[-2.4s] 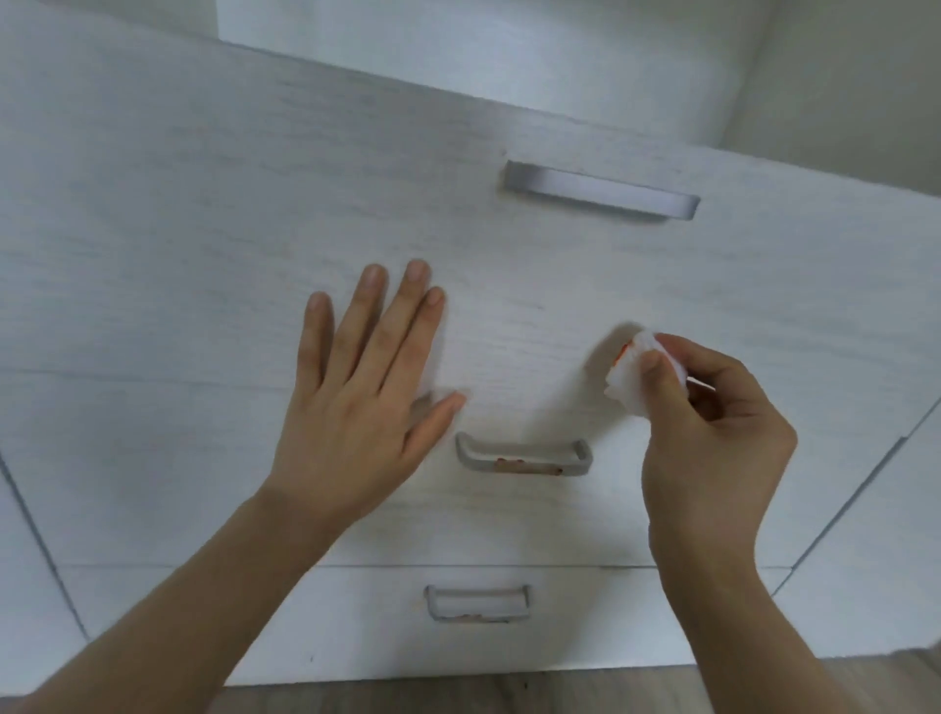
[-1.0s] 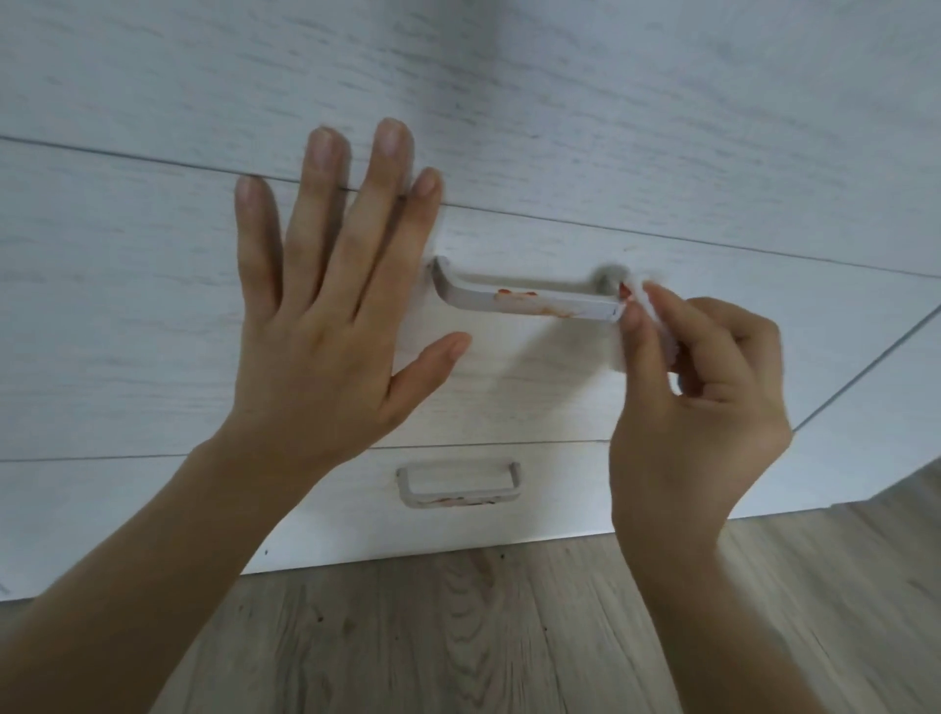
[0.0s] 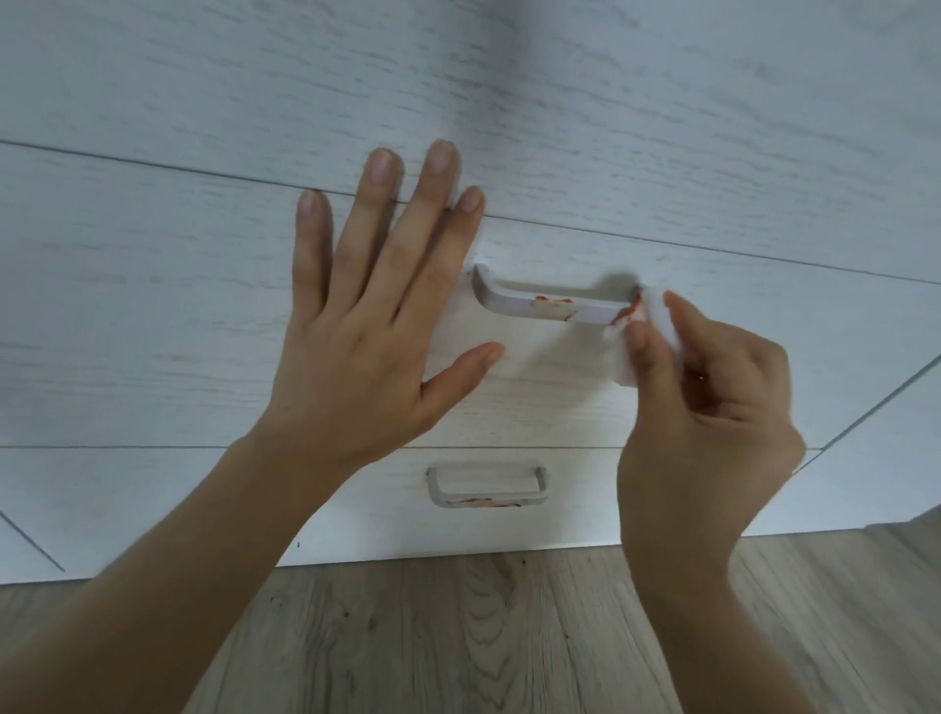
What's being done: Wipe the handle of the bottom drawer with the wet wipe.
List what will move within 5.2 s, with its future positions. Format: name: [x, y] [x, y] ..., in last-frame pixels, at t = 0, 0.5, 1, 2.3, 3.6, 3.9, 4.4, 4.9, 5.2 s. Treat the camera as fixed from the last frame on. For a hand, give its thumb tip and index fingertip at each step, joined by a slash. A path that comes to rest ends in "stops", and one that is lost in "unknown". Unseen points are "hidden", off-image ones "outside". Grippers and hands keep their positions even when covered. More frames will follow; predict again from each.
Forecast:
crumpled white wet wipe: [641, 333] [629, 330] [613, 326] [581, 320] [520, 313] [503, 306] [555, 339] [632, 387] [604, 492]
left hand: [498, 315]/[458, 171] [482, 314]/[449, 178] [475, 314]/[444, 179] [474, 316]/[444, 183] [436, 339]/[409, 199] [429, 338]/[400, 205] [429, 339]/[397, 205] [430, 365]/[397, 251] [409, 482]/[396, 392]
right hand: [640, 321]/[674, 287] [626, 318]/[672, 274] [609, 314]/[651, 268] [565, 296]/[579, 257] [501, 286]/[504, 256] [502, 311]/[500, 271] [563, 308]/[574, 303] [661, 353]/[657, 356] [614, 462]/[618, 458]

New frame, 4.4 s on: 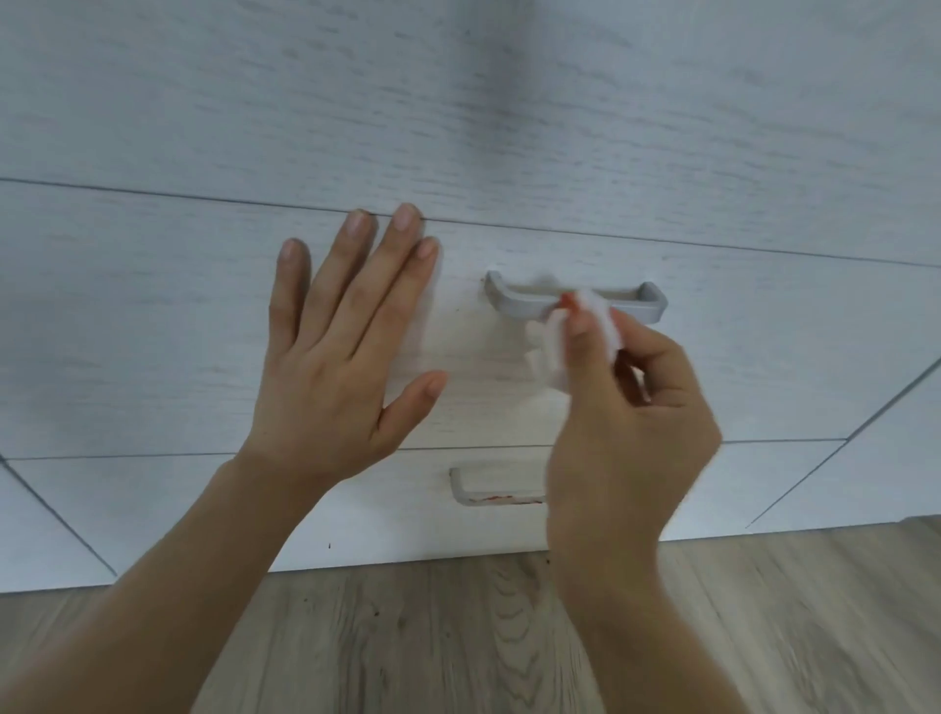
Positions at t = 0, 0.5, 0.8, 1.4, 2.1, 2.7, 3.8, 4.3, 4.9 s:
crumpled white wet wipe: [566, 339] [644, 383] [622, 486] [568, 504] [539, 508] [567, 501] [564, 493] [518, 500] [541, 504]
left hand: [447, 344]/[414, 221] [449, 368]/[414, 263] [433, 482]/[417, 396] [464, 508]/[449, 433] [461, 502]/[449, 432] [463, 502]/[452, 433] [461, 503]/[451, 434] stops
right hand: [572, 309]/[583, 304] [671, 349]/[667, 352] [630, 457]/[634, 453] [570, 489]/[570, 480] [535, 504]/[545, 494] [563, 493]/[569, 479] [562, 478]/[576, 460] [527, 492]/[529, 475] [534, 492]/[547, 469]

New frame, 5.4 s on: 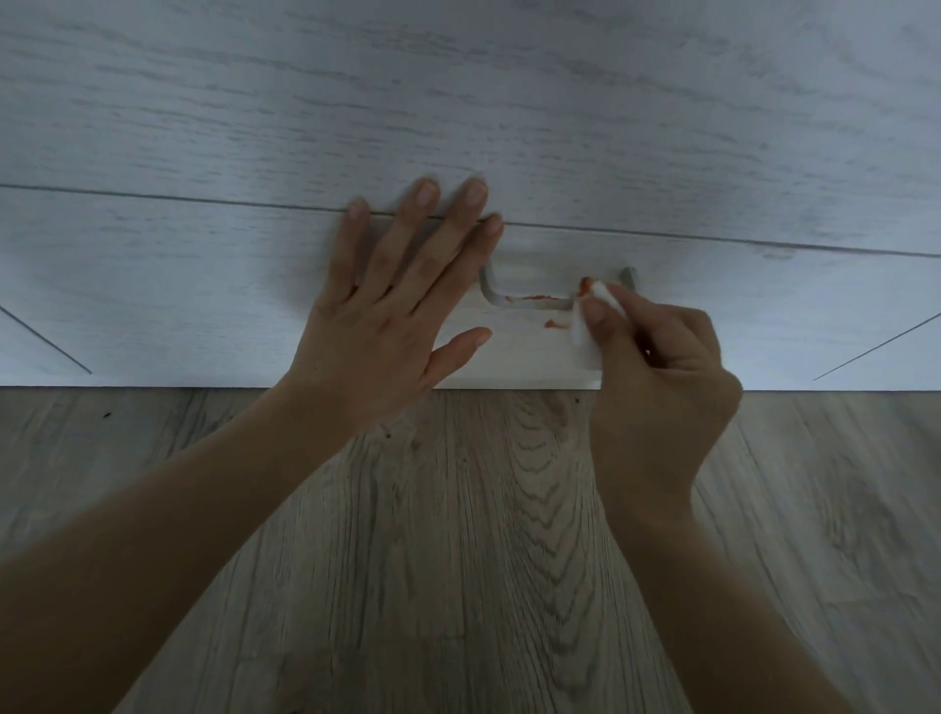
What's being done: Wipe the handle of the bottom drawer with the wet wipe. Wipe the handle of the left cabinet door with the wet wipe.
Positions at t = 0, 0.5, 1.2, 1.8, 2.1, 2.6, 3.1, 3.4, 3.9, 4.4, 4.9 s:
crumpled white wet wipe: [590, 317] [536, 309] [573, 302] [470, 371] [482, 367] [589, 352] [605, 349] [647, 308] [484, 295] [592, 225] hidden
left hand: [483, 310]/[483, 207] [475, 312]/[475, 203] [462, 312]/[463, 209] [427, 322]/[430, 225] [423, 325]/[425, 227] [424, 322]/[425, 227] [419, 323]/[420, 225] [429, 318]/[427, 223] [426, 299]/[423, 191] [379, 300]/[383, 178] unknown
right hand: [599, 298]/[626, 268] [549, 297]/[566, 267] [566, 284]/[576, 260] [485, 333]/[485, 307] [487, 330]/[499, 327] [601, 315]/[608, 324] [622, 317]/[623, 315] [663, 289]/[681, 275] [482, 298]/[486, 272] [602, 193]/[606, 179] unknown

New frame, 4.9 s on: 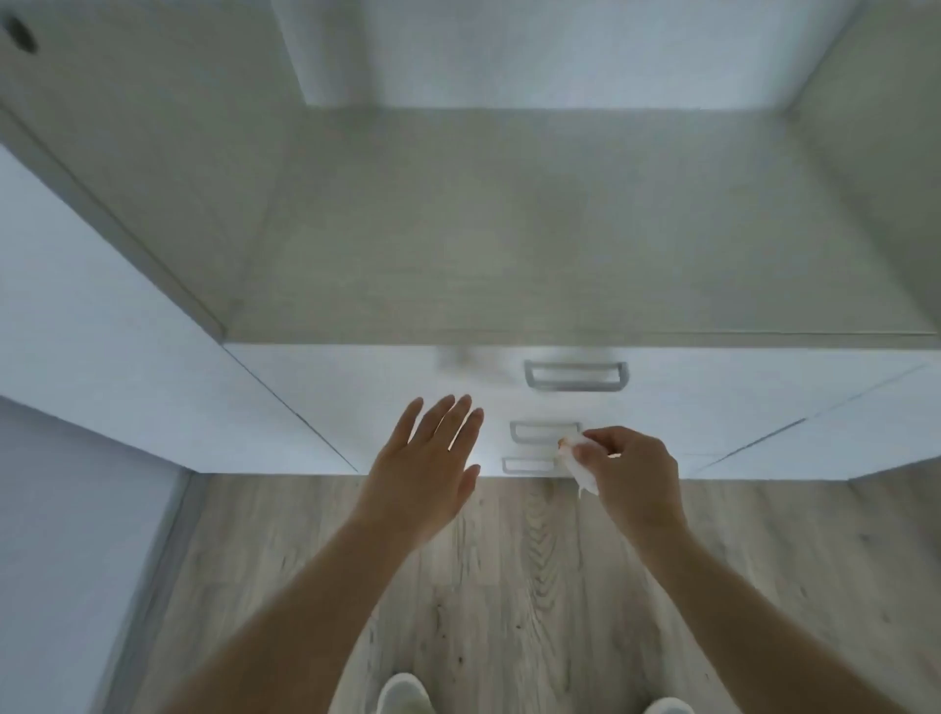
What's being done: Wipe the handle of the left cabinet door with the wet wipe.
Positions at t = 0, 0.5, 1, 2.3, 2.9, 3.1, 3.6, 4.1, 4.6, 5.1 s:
crumpled white wet wipe: [575, 461] [486, 31] hidden outside outside outside outside outside outside outside
left hand: [474, 460]/[473, 402] [200, 166]/outside unknown
right hand: [568, 437]/[572, 442] outside/[439, 24] unknown

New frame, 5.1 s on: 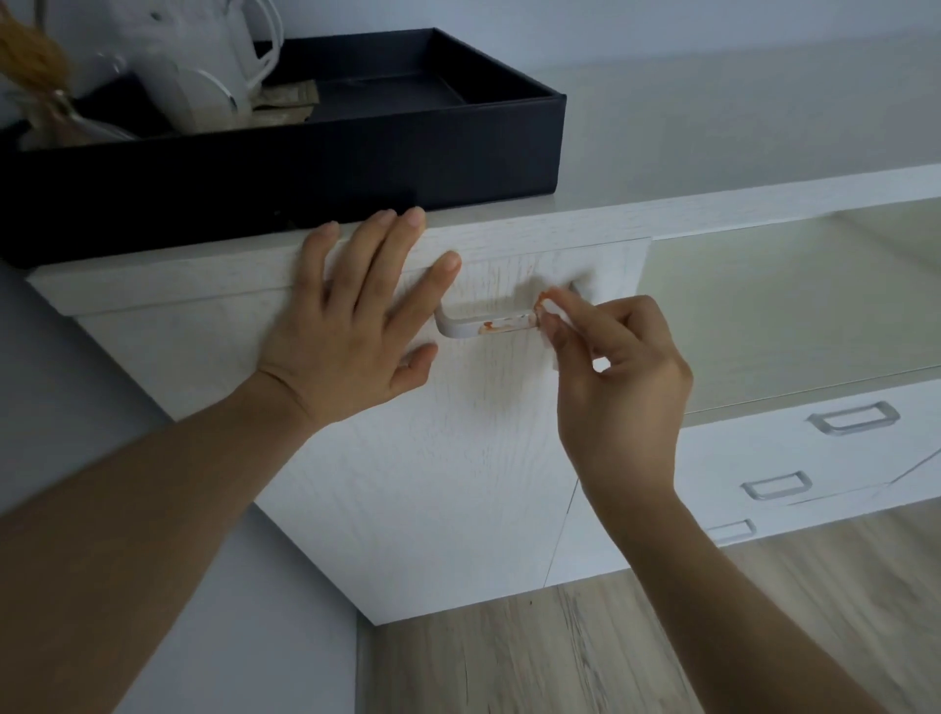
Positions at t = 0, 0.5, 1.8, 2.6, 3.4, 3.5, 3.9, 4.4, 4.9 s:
crumpled white wet wipe: [548, 319] [565, 305] [544, 339] [551, 325] [474, 334] [494, 333] [517, 344] [505, 342] [451, 350]
left hand: [434, 323]/[438, 237] [411, 328]/[426, 236] [416, 340]/[425, 246] [419, 343]/[425, 246] stops
right hand: [556, 315]/[555, 284] [573, 293]/[571, 270] [539, 333]/[548, 310] [551, 302]/[552, 278] [489, 323]/[487, 304] [500, 318]/[495, 300] [511, 327]/[522, 301] [500, 332]/[511, 300] [461, 340]/[464, 303]

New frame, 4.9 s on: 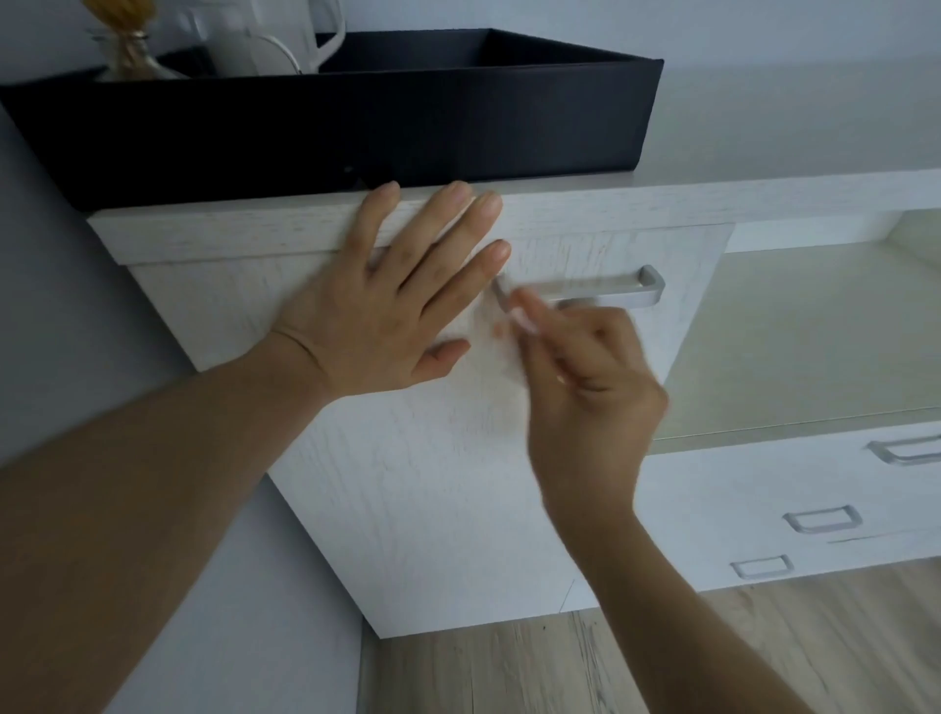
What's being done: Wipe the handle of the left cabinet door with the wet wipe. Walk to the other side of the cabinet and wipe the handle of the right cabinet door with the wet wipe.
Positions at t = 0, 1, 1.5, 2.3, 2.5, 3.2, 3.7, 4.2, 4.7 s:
crumpled white wet wipe: [515, 330] [595, 342] [657, 304] [668, 151] outside hidden hidden hidden hidden
left hand: [477, 331]/[502, 221] [476, 335]/[499, 221] [473, 333]/[495, 221] [455, 265]/[494, 211] [473, 98]/outside unknown
right hand: [526, 320]/[534, 279] [600, 306]/[614, 313] [672, 266]/[682, 254] [669, 100]/[656, 106] outside unknown

